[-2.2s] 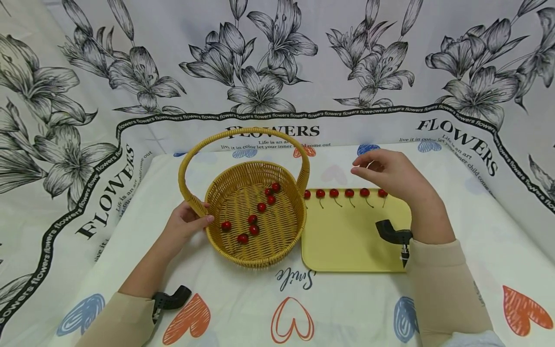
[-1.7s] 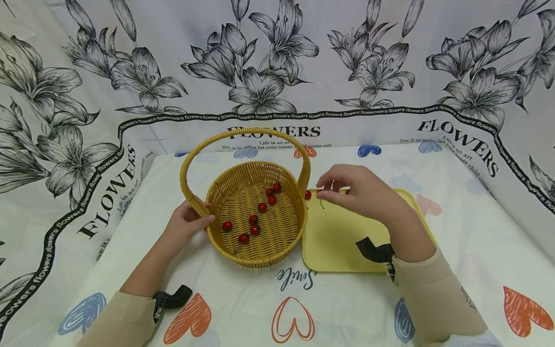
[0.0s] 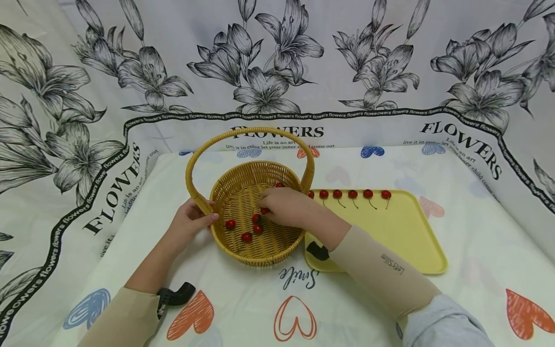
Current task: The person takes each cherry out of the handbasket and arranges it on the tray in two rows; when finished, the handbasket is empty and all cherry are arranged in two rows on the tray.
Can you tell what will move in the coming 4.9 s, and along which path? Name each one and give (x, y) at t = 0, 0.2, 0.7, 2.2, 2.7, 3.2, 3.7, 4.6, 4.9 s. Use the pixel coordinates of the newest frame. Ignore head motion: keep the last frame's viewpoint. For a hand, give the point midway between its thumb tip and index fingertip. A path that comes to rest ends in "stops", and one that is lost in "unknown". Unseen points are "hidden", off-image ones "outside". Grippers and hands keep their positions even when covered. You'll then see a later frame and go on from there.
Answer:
red cherry: (265, 211) (271, 209) (323, 196) (404, 192) (404, 195) stops
right hand: (256, 215) (262, 210) (315, 198) (398, 192) (399, 194) (392, 174) (359, 181) (275, 231) (257, 235)

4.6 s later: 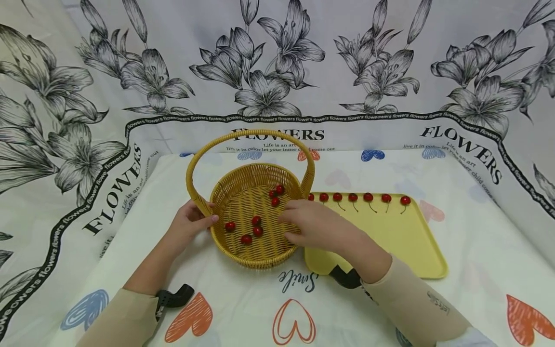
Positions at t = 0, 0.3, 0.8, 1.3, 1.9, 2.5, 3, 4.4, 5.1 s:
red cherry: (258, 231) (258, 231) (263, 228) (268, 224) (317, 202) (314, 211) stops
right hand: (275, 233) (257, 237) (251, 235) (259, 230) (308, 206) (306, 215) (304, 214) (246, 234) (241, 241)

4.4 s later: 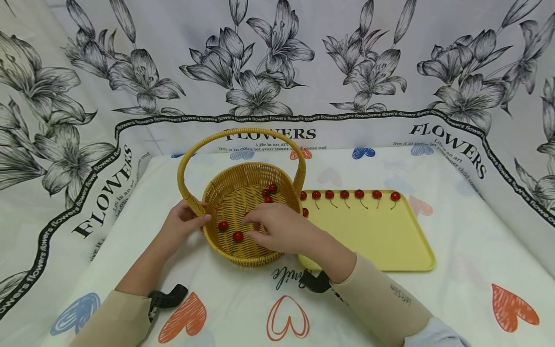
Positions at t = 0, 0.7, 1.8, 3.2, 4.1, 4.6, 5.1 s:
red cherry: (238, 236) hidden (302, 200) (320, 211) stops
right hand: (238, 233) (234, 240) (294, 203) (317, 199) (257, 210) (238, 216) (242, 230)

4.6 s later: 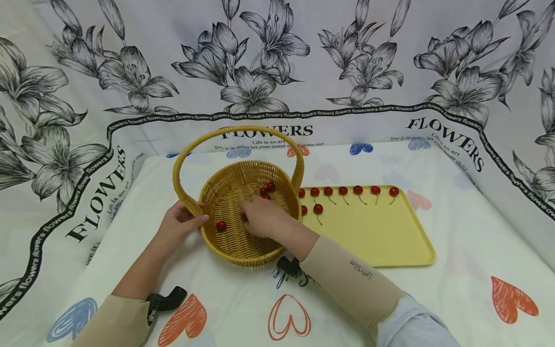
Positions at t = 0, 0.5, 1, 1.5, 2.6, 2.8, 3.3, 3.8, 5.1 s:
red cherry: (245, 217) (246, 222) (248, 217) (283, 207) (330, 196) (332, 199) (332, 204) stops
right hand: (236, 216) (240, 230) (240, 224) (273, 206) (323, 199) (325, 202) (327, 206) (324, 193) (256, 201)

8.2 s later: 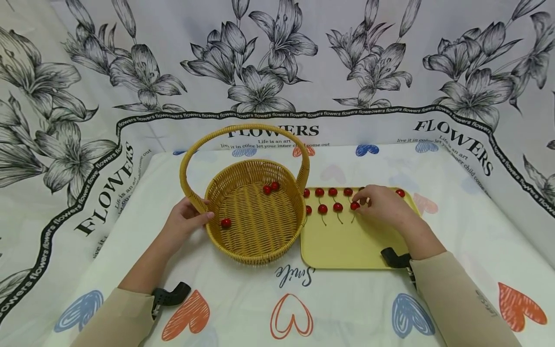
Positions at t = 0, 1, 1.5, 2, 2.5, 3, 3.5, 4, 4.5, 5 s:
red cherry: (267, 190) (267, 190) (267, 190) hidden hidden hidden (263, 200) (335, 200) (368, 200) (370, 207)
right hand: (351, 208) (332, 190) (274, 204) (256, 193) (254, 203) (264, 199) (256, 204) (326, 201) (362, 202) (364, 208)

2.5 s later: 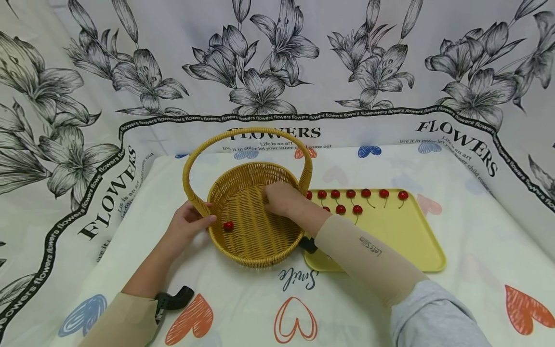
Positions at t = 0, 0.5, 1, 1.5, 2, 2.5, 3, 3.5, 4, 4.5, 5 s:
red cherry: hidden hidden (265, 202) (338, 202) (371, 202) (373, 209) stops
right hand: (257, 206) (266, 202) (259, 207) (328, 203) (364, 204) (367, 210) (369, 201) (346, 185) (278, 203) (266, 193) (267, 200)

